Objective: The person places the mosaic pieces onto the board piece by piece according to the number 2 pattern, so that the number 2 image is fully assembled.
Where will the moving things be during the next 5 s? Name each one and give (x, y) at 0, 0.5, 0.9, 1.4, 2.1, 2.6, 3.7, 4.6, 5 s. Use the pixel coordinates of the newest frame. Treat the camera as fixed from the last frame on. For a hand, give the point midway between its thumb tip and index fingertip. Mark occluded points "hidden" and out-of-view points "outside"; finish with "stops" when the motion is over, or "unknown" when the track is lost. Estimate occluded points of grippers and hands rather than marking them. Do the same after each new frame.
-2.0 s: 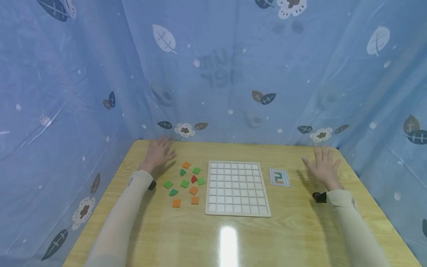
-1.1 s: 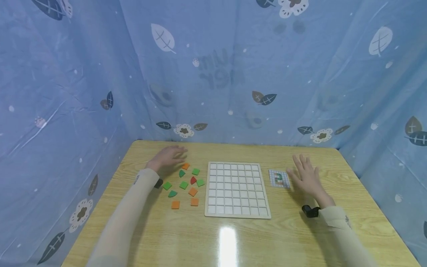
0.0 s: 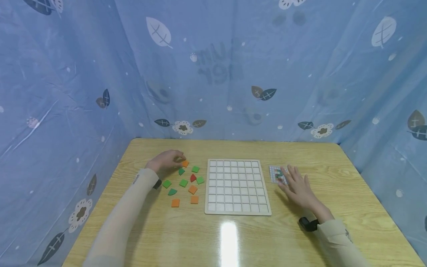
orange square tile: (185, 163) (186, 163) (189, 160) (199, 159) (207, 159) (213, 162) (223, 166) (227, 168) (227, 168)
left hand: (185, 163) (185, 163) (188, 160) (198, 159) (207, 160) (213, 163) (223, 167) (227, 169) (228, 169)

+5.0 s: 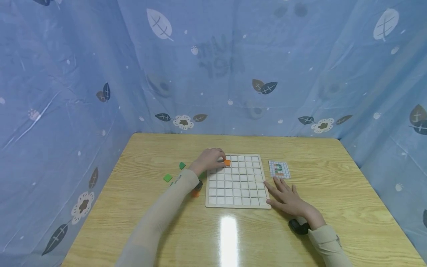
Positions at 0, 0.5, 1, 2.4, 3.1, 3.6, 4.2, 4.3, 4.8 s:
left hand: (228, 164) (228, 165) (228, 165) (206, 163) (195, 162) stops

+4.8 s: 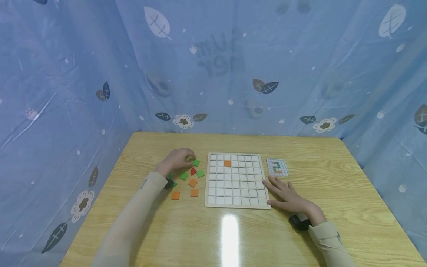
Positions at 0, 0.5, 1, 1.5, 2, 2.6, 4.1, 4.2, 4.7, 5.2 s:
light green square tile: (196, 162) (196, 162) (200, 161) (207, 159) (213, 160) (221, 161) (234, 163) stops
left hand: (196, 162) (196, 163) (200, 161) (206, 161) (213, 162) (221, 163) (234, 165) stops

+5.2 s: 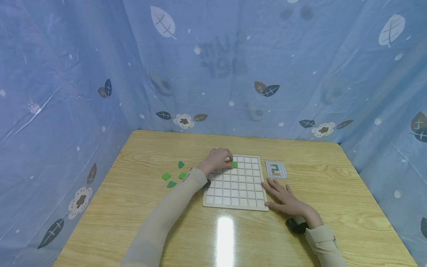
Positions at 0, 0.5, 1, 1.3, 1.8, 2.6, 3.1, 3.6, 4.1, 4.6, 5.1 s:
left hand: (234, 166) (232, 163) (224, 160) (218, 159) (211, 157) (201, 157) (193, 158) (185, 163) (181, 165) (181, 164) (180, 160)

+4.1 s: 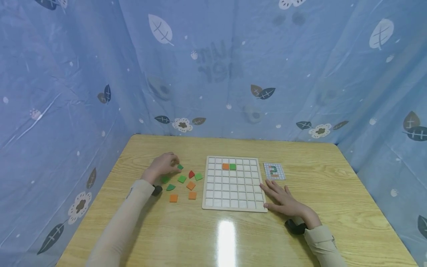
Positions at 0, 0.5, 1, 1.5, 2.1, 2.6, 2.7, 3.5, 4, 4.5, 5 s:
dark green quarter-circle tile: (180, 167) (181, 165) (181, 163) (181, 163) (182, 162) (183, 162) (182, 162) (183, 162) (188, 161) (197, 159) (205, 158)
left hand: (180, 168) (180, 166) (179, 163) (179, 161) (183, 163) (184, 164) (183, 163) (182, 163) (186, 161) (196, 160) (205, 159)

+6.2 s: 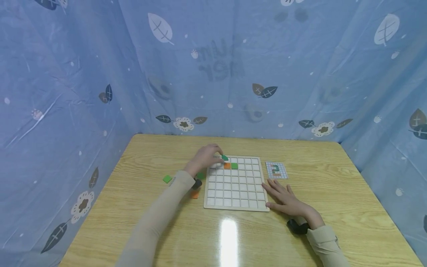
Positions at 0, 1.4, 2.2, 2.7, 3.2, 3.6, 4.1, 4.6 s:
dark green quarter-circle tile: (225, 158) (238, 165) (241, 167) stops
left hand: (225, 159) (239, 166) (241, 168) (242, 168) (242, 168) (241, 168) (240, 166) (234, 163)

